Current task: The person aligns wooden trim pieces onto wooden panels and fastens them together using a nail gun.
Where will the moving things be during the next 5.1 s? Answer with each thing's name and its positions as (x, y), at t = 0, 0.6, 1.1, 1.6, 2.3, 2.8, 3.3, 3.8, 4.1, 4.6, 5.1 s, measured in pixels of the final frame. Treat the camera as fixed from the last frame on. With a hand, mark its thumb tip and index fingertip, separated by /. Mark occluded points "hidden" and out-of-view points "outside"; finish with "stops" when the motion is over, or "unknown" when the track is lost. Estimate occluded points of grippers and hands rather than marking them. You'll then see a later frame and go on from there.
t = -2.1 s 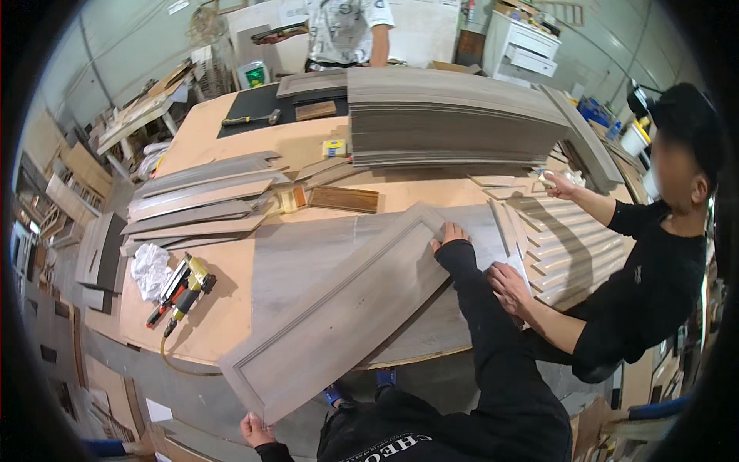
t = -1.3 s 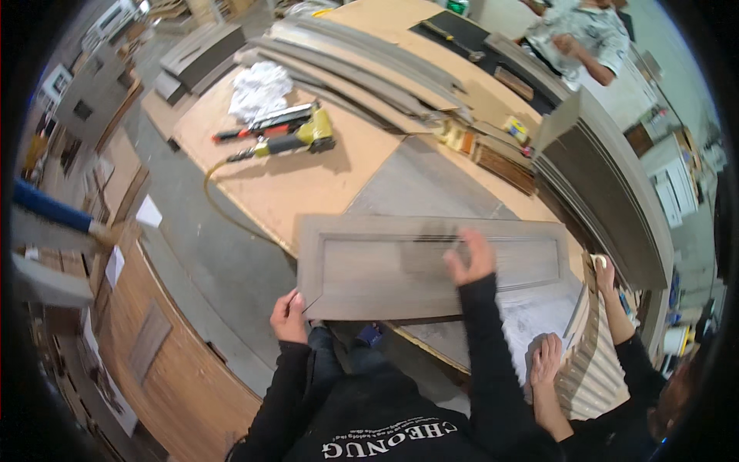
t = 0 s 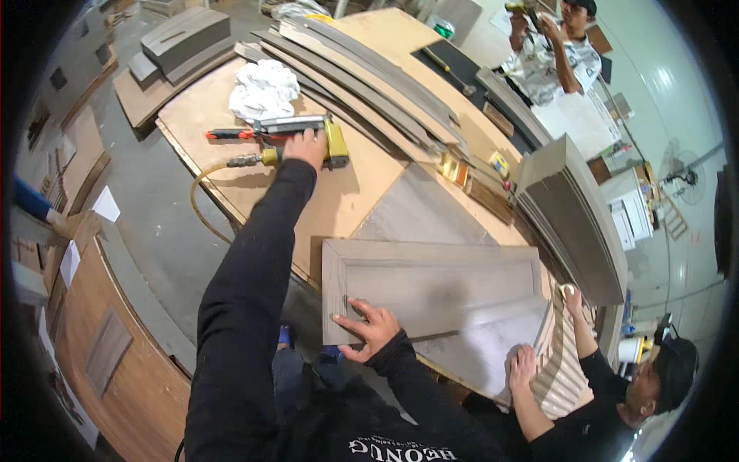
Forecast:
grey framed wooden door panel: (443, 288) (431, 286) (425, 283) (425, 286) (454, 295) (485, 292) (493, 302) (479, 321) (489, 343) (476, 348) (469, 314)
yellow pneumatic nail gun: (312, 144) (261, 324) (274, 337) (278, 340) (282, 331) hidden hidden hidden hidden hidden hidden
left hand: (313, 144)/(315, 136) (258, 341)/(265, 319) (277, 356)/(280, 338) (282, 367)/(281, 336) (282, 335)/(283, 313) unknown
right hand: (349, 343)/(340, 316) (353, 345)/(346, 317) (357, 344)/(350, 316) (357, 344)/(349, 316) (354, 344)/(351, 324) (420, 334)/(431, 323) (427, 338)/(439, 328) (391, 351)/(404, 341) (402, 372)/(417, 363) (372, 384)/(386, 377) (348, 360)/(361, 349)

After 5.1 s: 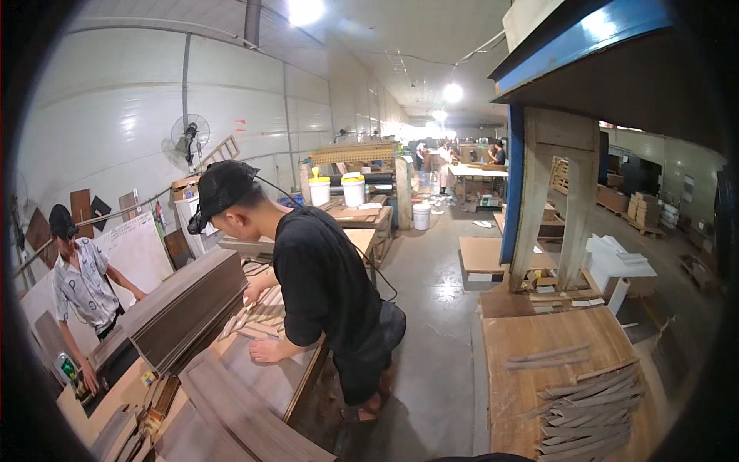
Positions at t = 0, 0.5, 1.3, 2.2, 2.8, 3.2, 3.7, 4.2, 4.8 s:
grey framed wooden door panel: (245, 418) (249, 426) (242, 421) (247, 422) (252, 427) (252, 428) (258, 418) (261, 426) (235, 443)
right hand: outside outside outside outside outside outside (337, 456)/(332, 438) outside (273, 415)/(261, 401)

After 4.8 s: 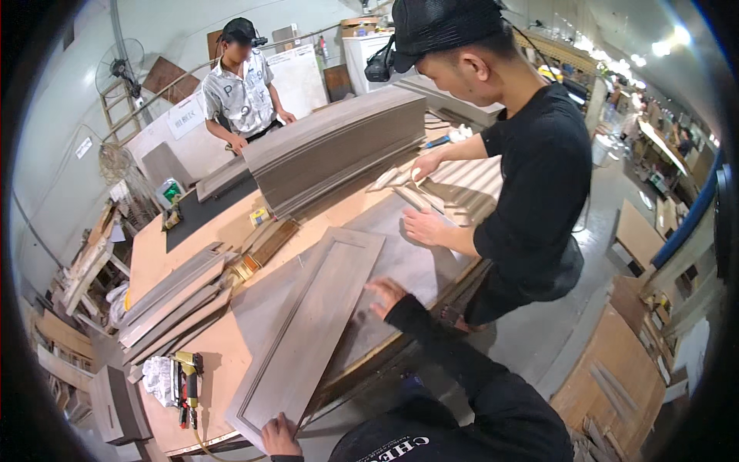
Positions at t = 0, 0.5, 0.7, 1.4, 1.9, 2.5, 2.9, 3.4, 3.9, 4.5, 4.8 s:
grey framed wooden door panel: (312, 323) (293, 317) (293, 327) (328, 316) (381, 282) (385, 286) (381, 288) (380, 294) (358, 314) (358, 327) (354, 314)
left hand: (290, 431)/(281, 415) (209, 434)/(207, 422) (197, 433)/(192, 421) (171, 398)/(165, 395) (195, 356)/(194, 350) (194, 354)/(193, 350) (192, 365)/(192, 362) (245, 327)/(241, 323) (210, 378)/(216, 362) (228, 377)/(228, 383) (226, 368)/(227, 375)
right hand: (374, 306)/(369, 285) (347, 240)/(343, 225) (355, 249)/(353, 233) (404, 225)/(394, 228) (453, 206)/(445, 204) (454, 208)/(449, 203) (456, 207)/(461, 200) (454, 214)/(458, 208) (484, 212)/(481, 207) (431, 235)/(434, 235) (423, 238)/(427, 235)

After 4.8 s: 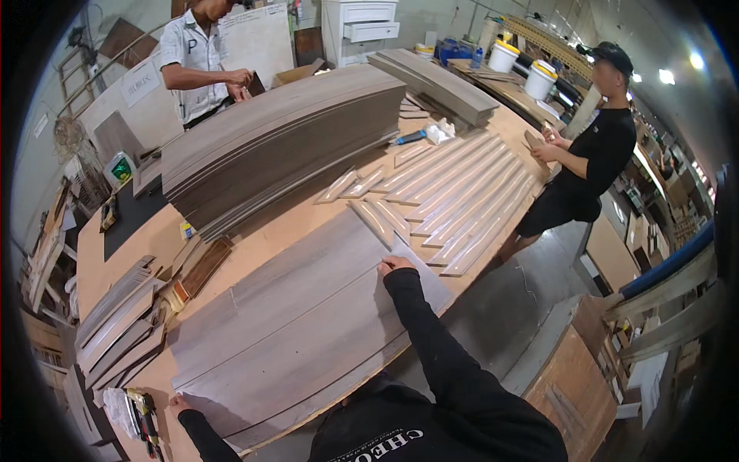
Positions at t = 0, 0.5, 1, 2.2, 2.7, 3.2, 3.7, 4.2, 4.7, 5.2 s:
grey framed wooden door panel: (298, 346) (303, 340) (320, 341) (317, 308) (311, 313) (293, 345) (308, 335) (312, 305) (296, 335) (301, 334)
left hand: (176, 391)/(179, 397) (176, 389)/(177, 390) (190, 413)/(190, 417) unknown
right hand: (380, 266)/(385, 260) (393, 267)/(397, 266) (416, 293)/(421, 294) (411, 291)/(414, 286) (420, 287)/(421, 281) (412, 287)/(416, 285) (440, 276)/(441, 275) (435, 271)/(436, 274) (431, 283)/(430, 268) (432, 288)/(427, 277)

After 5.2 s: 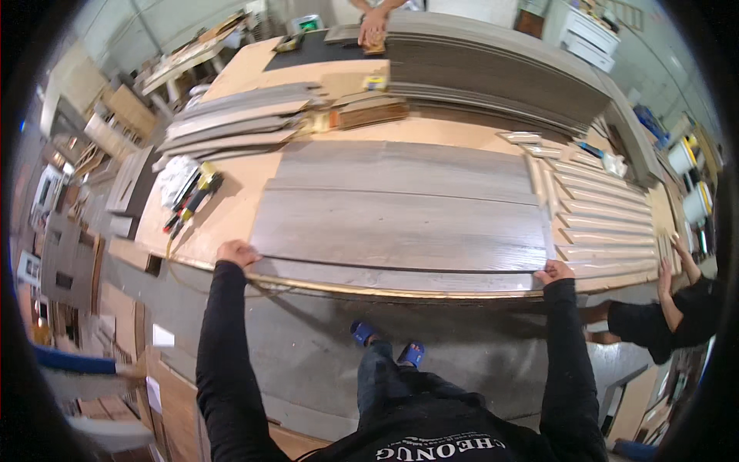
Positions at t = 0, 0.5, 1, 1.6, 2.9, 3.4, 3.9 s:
grey framed wooden door panel: (402, 230) (433, 235) (427, 220) (401, 245) (368, 237) (396, 247) (396, 247)
yellow pneumatic nail gun: (197, 193) (197, 193) (197, 193) (197, 193) (197, 193) (185, 193) (179, 180)
left hand: (250, 261)/(240, 256) (418, 198)/(419, 178) (436, 183)/(429, 179) (388, 282)/(391, 256) (312, 268)/(288, 268) (204, 209)/(196, 190) (180, 212)/(171, 200)
right hand: (533, 274)/(536, 262) (504, 274)/(532, 252) (500, 271)/(528, 249) (437, 199)/(448, 198) (326, 187)/(332, 184) (306, 257)/(299, 223) (296, 273)/(288, 241)

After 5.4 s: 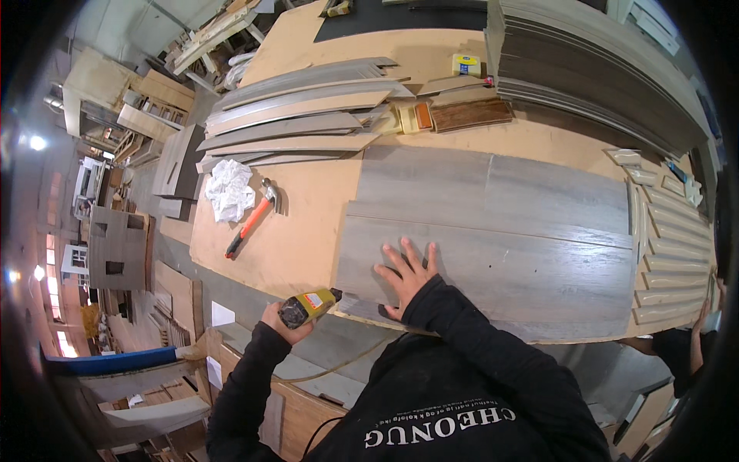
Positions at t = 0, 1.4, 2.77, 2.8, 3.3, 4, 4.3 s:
yellow pneumatic nail gun: (307, 306) (306, 300) (310, 266) (310, 264) (307, 266) (316, 217) (318, 218)
left hand: (312, 323)/(301, 314) (310, 317)/(296, 303) (309, 284)/(291, 272) (310, 283)/(292, 271) (306, 282)/(294, 272) (319, 233)/(311, 226) (321, 235)/(312, 224)
right hand: (391, 306)/(383, 267) (389, 305)/(382, 266) (451, 231)/(458, 213) stops

